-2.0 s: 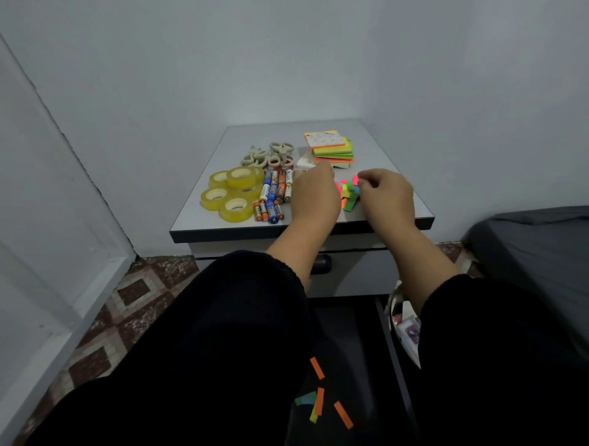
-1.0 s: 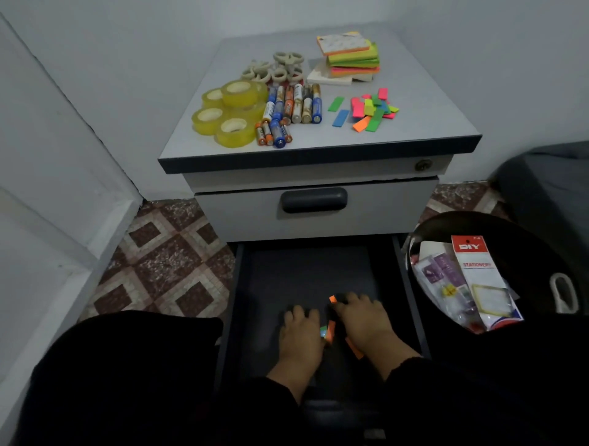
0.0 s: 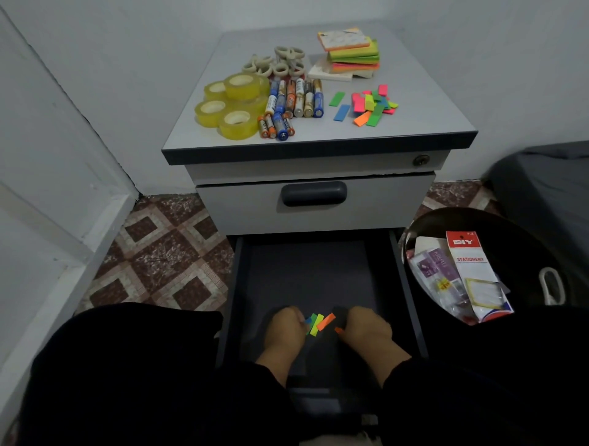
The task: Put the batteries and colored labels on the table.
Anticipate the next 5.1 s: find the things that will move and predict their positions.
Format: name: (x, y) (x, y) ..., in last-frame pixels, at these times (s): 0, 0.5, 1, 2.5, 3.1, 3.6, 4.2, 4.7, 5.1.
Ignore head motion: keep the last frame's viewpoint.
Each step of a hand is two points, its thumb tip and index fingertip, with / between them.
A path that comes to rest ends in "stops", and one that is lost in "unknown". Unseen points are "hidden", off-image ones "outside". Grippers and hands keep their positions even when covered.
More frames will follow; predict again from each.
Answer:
orange label: (340, 317) (333, 322) (328, 291) (364, 90) stops
orange label: (340, 331) (339, 318) (338, 303) hidden hidden hidden hidden hidden hidden
orange label: (326, 322) (326, 321) (336, 290) (380, 105) stops
yellow label: (317, 325) (316, 324) (315, 325) (315, 325) (324, 326) (322, 256) (330, 182) (338, 105) (338, 105)
blue and green labels: (309, 322) (314, 320) (310, 300) (343, 103) stops
left hand: (305, 321)/(303, 322) (308, 325)/(303, 320) (308, 306)/(310, 301) (322, 279)/(307, 294) (305, 324)/(307, 318) (315, 265)/(318, 263) (335, 87)/(342, 83) (297, 293)/(293, 297) unknown
right hand: (339, 323)/(344, 322) (335, 317)/(335, 312) (336, 294)/(334, 298) (349, 271)/(346, 273) (351, 336)/(352, 330) (343, 254)/(340, 255) (379, 131)/(375, 129) (353, 323)/(358, 319) unknown

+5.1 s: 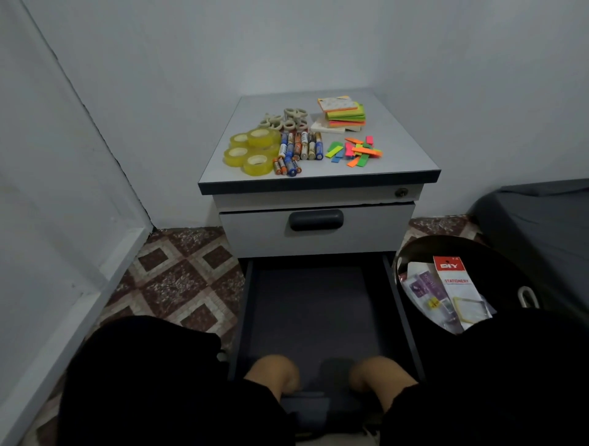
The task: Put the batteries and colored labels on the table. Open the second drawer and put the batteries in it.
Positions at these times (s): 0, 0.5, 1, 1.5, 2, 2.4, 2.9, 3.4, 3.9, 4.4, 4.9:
dark empty drawer: (322, 331) (322, 346) (322, 354) (323, 335) (325, 315) (326, 306) (321, 286) (319, 277) (320, 274) (324, 265) (328, 273)
drawer with cardboard dividers: (317, 229) (317, 229) (317, 229) (317, 229) (317, 229) (317, 229) (317, 229) (317, 229) (317, 229) (317, 224) (317, 241)

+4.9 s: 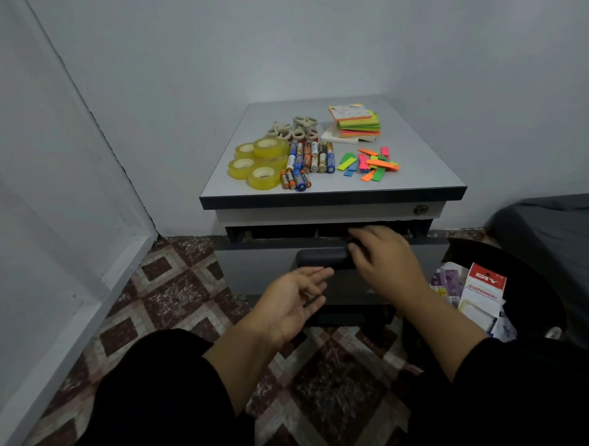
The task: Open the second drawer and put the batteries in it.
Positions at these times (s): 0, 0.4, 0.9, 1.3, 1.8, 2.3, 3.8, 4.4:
drawer with cardboard dividers: (328, 263) (327, 277) (324, 287) (320, 294) (322, 307) (322, 319) stops
blue and silver battery: (299, 181) (299, 181) (299, 181) (299, 181) (299, 181) (299, 181) (298, 174) (307, 172)
left hand: (316, 295)/(327, 269) (282, 252)/(291, 251) (278, 245)/(282, 239) (277, 260)/(275, 274) (273, 281)/(270, 284) (273, 293)/(268, 296) (288, 201)/(292, 187) (285, 194)/(288, 191)
right hand: (353, 243)/(352, 236) (343, 251)/(365, 278) (353, 253)/(352, 243) (347, 270)/(356, 277) (349, 287)/(357, 291) (353, 300)/(358, 301) (318, 213)/(301, 184) (330, 210)/(315, 179)

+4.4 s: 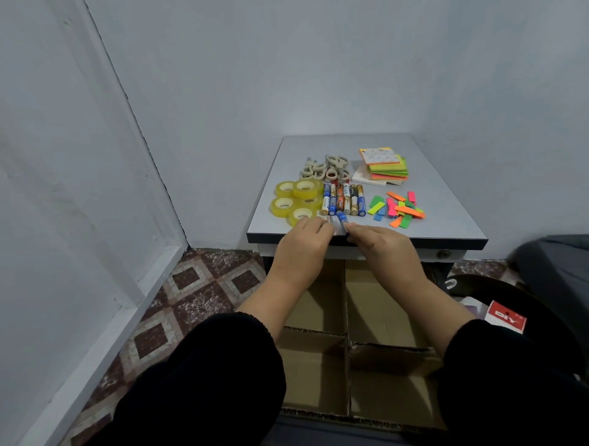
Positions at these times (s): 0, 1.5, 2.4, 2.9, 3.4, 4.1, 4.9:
bunch of small batteries: (329, 220) (337, 365) hidden hidden hidden (334, 368) (334, 368)
blue and silver battery: (342, 219) (363, 297) (315, 348) (279, 387) (279, 387) (302, 376) (323, 367)
left hand: (321, 235)/(324, 233) (324, 377)/(321, 376) (273, 298)/(278, 301) (275, 298)/(280, 300) (277, 299)/(281, 303) (303, 362)/(304, 359) (324, 389)/(314, 371)
right hand: (360, 250)/(348, 223) (368, 310)/(367, 292) (311, 365)/(306, 366) (321, 362)/(314, 359) (321, 363)/(313, 362) (372, 320)/(362, 319) (374, 322)/(364, 322)

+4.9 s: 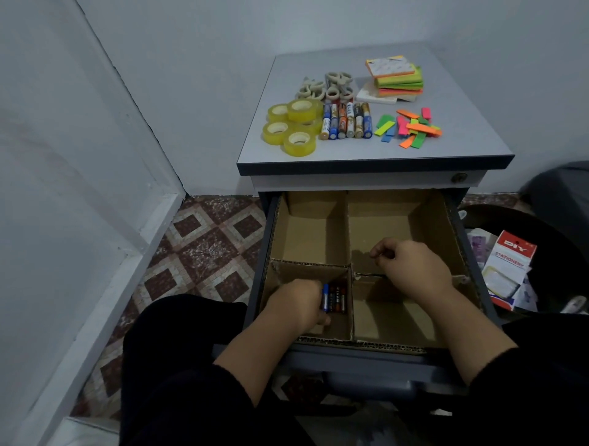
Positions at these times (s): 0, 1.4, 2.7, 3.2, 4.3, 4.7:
blue and silver battery: (367, 127) (367, 127) (368, 134) (371, 136) (375, 202) (372, 212)
gold and white battery: (359, 127) (359, 127) (360, 122) (362, 132) (334, 261) hidden
left hand: (328, 318)/(317, 302) (326, 321)/(312, 307) (361, 129)/(358, 128) (363, 130)/(355, 130) (319, 248)/(328, 246) (332, 305)/(336, 313)
right hand: (378, 253)/(369, 253) (378, 252)/(368, 252) (374, 148)/(378, 139) (375, 151)/(379, 146) (389, 207)/(392, 191) (389, 212)/(390, 197)

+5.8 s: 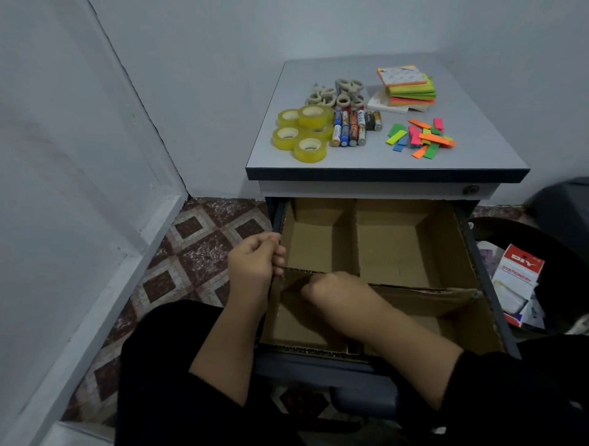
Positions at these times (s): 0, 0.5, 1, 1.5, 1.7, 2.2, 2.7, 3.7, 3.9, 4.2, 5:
white and gold battery: (362, 135) (362, 135) (362, 135) (362, 135) (362, 135) (367, 138) (371, 152) hidden hidden hidden (340, 341)
orange battery: (353, 135) (353, 135) (353, 135) (353, 135) (353, 135) hidden hidden (307, 275) (308, 275) (310, 278) hidden
left hand: (273, 240)/(281, 238) (275, 240)/(284, 239) (275, 242)/(283, 239) (298, 228)/(304, 222) (339, 174)/(342, 158) (357, 136)/(355, 136) (354, 142)/(341, 144) (301, 280)/(302, 282) (302, 281)/(301, 282) (304, 283)/(305, 284) (300, 309)/(299, 309)
right hand: (310, 297)/(303, 295) (317, 305)/(308, 299) (319, 305)/(313, 305) (354, 199)/(348, 188) (377, 151)/(375, 132) (367, 143)/(368, 135) (372, 145)/(373, 139) (333, 318)/(329, 318) (323, 320)/(319, 318) (325, 321)/(320, 317) (360, 261)/(354, 257)

